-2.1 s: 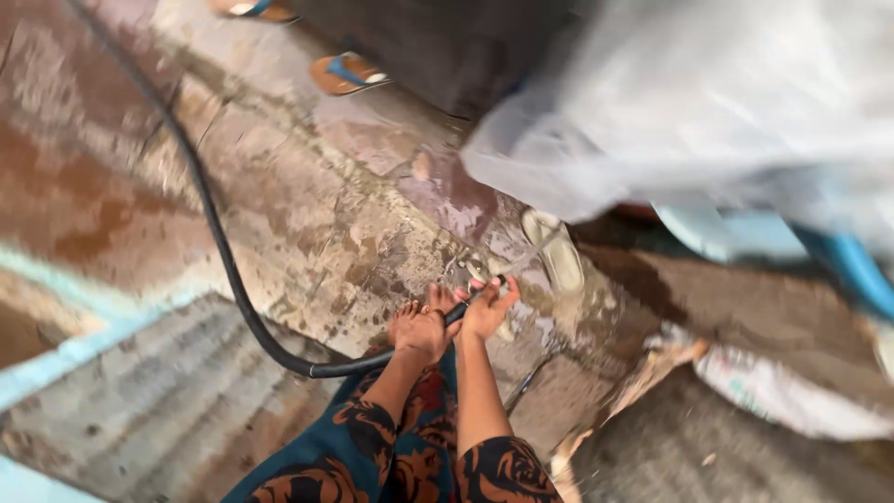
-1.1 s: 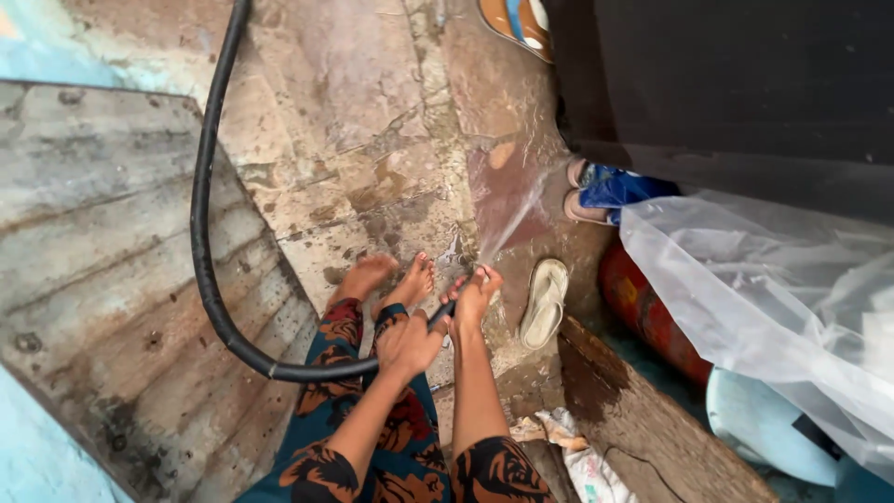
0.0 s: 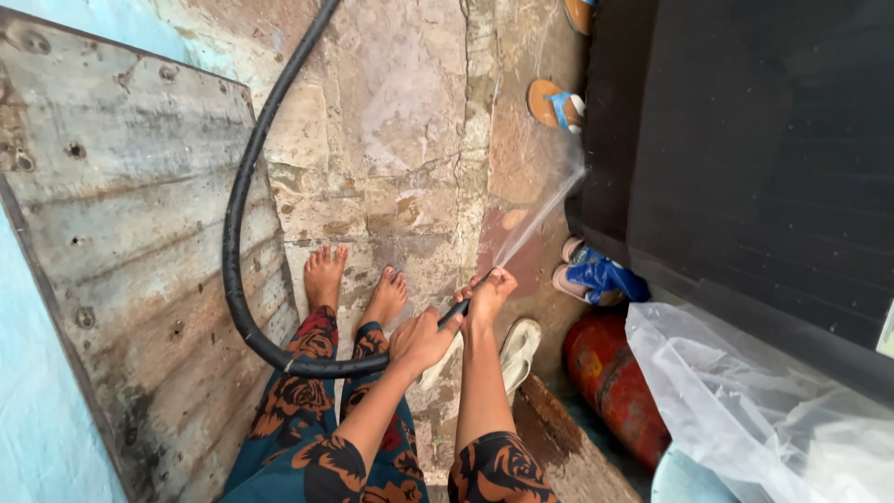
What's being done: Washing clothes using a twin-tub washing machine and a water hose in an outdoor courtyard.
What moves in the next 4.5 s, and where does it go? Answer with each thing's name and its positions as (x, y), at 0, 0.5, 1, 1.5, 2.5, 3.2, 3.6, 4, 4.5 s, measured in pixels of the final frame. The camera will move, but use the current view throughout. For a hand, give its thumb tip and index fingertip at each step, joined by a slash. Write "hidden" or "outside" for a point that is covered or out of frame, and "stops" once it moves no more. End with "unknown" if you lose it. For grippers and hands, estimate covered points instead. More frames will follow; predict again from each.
black water hose: (232, 265) (233, 266) (232, 255) (236, 191) (226, 157) (226, 174) (226, 171) (236, 186) (238, 189)
left hand: (458, 318)/(436, 324) (455, 310)/(435, 316) (449, 278)/(429, 288) (456, 217)/(442, 237) (460, 162)/(451, 194) (457, 161)/(449, 194) (457, 161)/(448, 196) (458, 210)/(444, 234) (459, 248)/(445, 267)
right hand: (498, 269)/(497, 269) (491, 258)/(489, 261) (479, 220)/(477, 222) (483, 164)/(483, 166) (500, 129)/(503, 135) (494, 130)/(497, 133) (495, 133)/(496, 136) (493, 180)/(495, 182) (496, 221)/(498, 220)

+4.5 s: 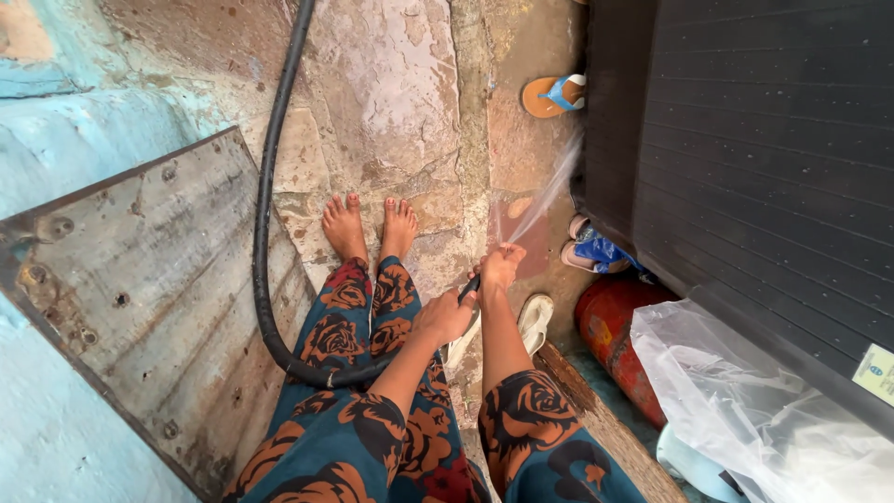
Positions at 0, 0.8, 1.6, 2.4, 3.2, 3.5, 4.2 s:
black water hose: (261, 265) (259, 267) (261, 251) (261, 207) (253, 208) (266, 220) (254, 255)
left hand: (470, 293)/(459, 303) (468, 289)/(457, 300) (431, 242)/(427, 268) (389, 212)/(390, 208) (396, 220)/(402, 247) (410, 217)/(401, 216) (431, 264)/(419, 286)
right hand: (501, 248)/(503, 245) (500, 241)/(500, 240) (448, 181)/(451, 183) (404, 139)/(413, 135) (419, 147)/(427, 141) (434, 154)/(443, 144) (451, 221)/(464, 196)

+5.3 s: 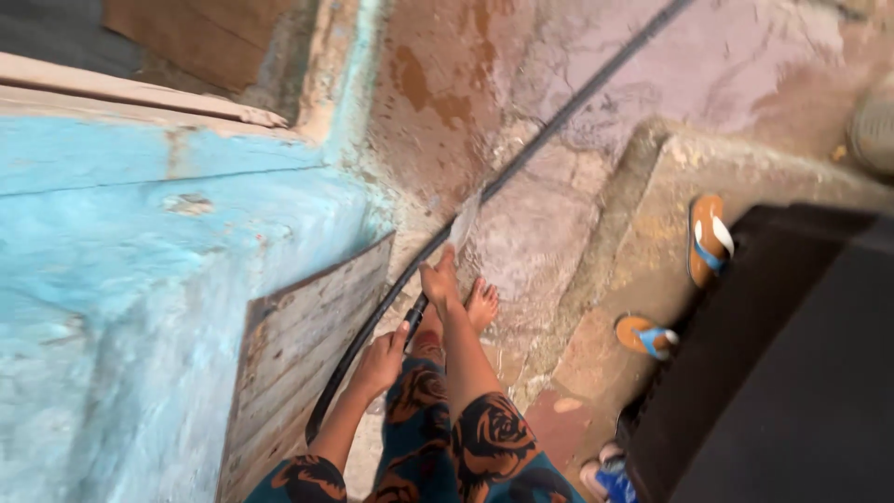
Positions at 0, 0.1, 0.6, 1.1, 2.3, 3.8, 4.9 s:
black water hose: (419, 261) (416, 257) (472, 177) (482, 152) (474, 147) outside outside
left hand: (406, 322)/(401, 358) (398, 318)/(393, 353) (366, 291)/(377, 331) (393, 257)/(404, 290) (395, 245)/(411, 277) (403, 17)/(397, 50) outside
right hand: (423, 261)/(450, 244) (416, 260)/(443, 239) (376, 244)/(385, 216) (408, 228)/(421, 208) (389, 213)/(397, 188) (405, 31)/(430, 10) outside

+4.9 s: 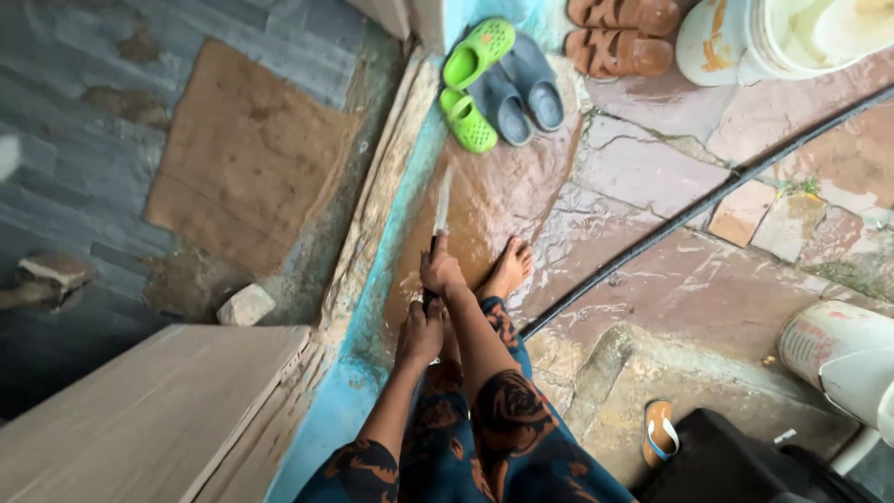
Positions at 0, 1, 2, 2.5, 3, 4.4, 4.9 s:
black water hose: (601, 275) (681, 202) (721, 134) (712, 139) (675, 151) (719, 126) (703, 169)
pair of dark grey sandals: (517, 91) (517, 91) (580, 56) outside stops
small green clog: (478, 52) (478, 52) (478, 52) (478, 52) (496, 72) (593, 12) (571, 18)
small green clog: (468, 120) (468, 120) (468, 120) (468, 120) (468, 120) (558, 4) (538, 23)
left hand: (434, 297)/(423, 299) (499, 213)/(478, 223) (527, 132)/(506, 142) (531, 138)/(507, 146) (521, 152)/(500, 153) (531, 145)/(509, 149) (503, 157)/(480, 170)
right hand: (423, 249)/(446, 228) (519, 148)/(537, 143) (593, 51)/(599, 52) (550, 24)/(552, 25) (462, 74)/(460, 61) (562, 19)/(569, 1) (492, 118)/(520, 113)

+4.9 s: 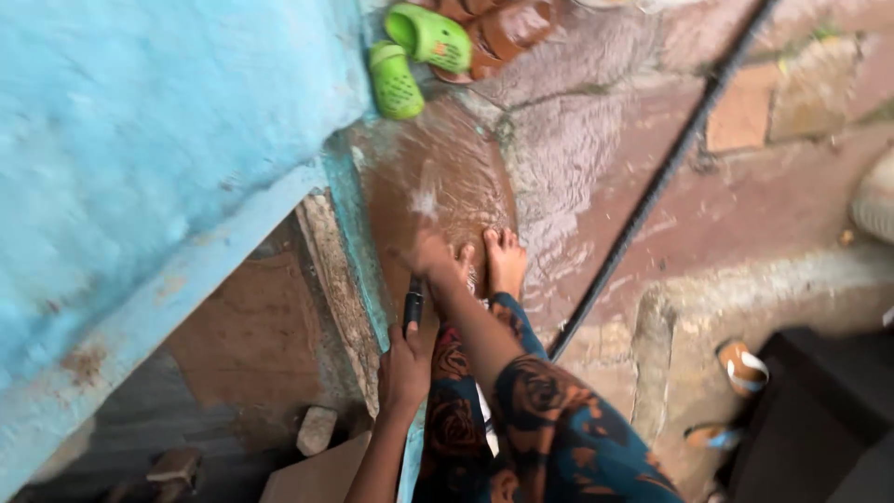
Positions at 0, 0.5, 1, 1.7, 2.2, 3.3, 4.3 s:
black water hose: (643, 210) (628, 324) (645, 370) (670, 415) (685, 413) (791, 429) (790, 443)
left hand: (416, 324)/(406, 330) (467, 360)/(443, 360) (547, 425)/(514, 405) (601, 473)/(566, 445) (585, 486)/(551, 459) outside outside
right hand: (395, 247)/(423, 210) (466, 272)/(491, 251) (554, 358)/(587, 344) (607, 394)/(646, 382) (597, 407)/(638, 384) outside/(729, 497) outside

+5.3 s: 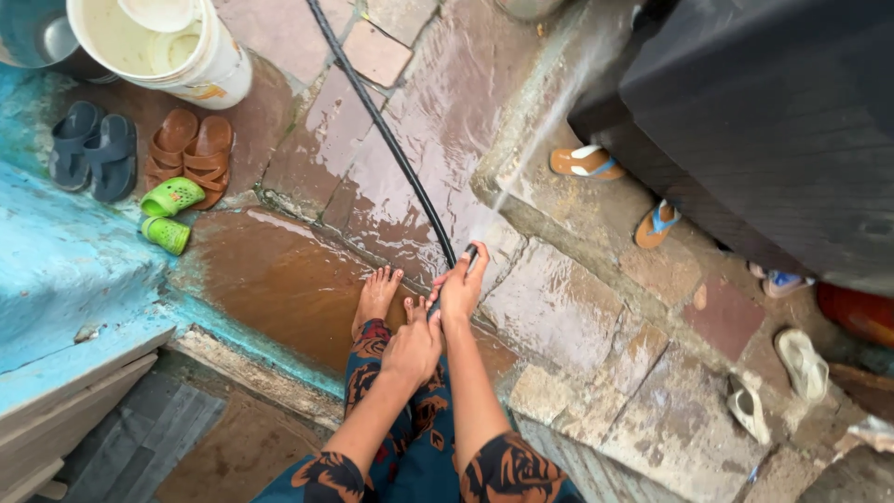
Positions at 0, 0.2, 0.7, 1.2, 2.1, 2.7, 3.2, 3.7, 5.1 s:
black water hose: (409, 175) (424, 183) (450, 199) (455, 199) (487, 194) (580, 220) (625, 218) (612, 107) outside
left hand: (436, 313)/(419, 303) (445, 322)/(424, 298) (471, 360)/(449, 358) (460, 369)/(441, 361) (491, 383)/(468, 374) (542, 377)/(530, 354) (569, 361)/(562, 339) (641, 333)/(602, 323) outside
right hand: (466, 256)/(472, 243) (475, 267)/(482, 256) (510, 316)/(516, 306) (502, 322)/(510, 311) (538, 343)/(544, 334) (630, 351)/(632, 343) (680, 336)/(679, 326) (682, 295)/(706, 290) outside

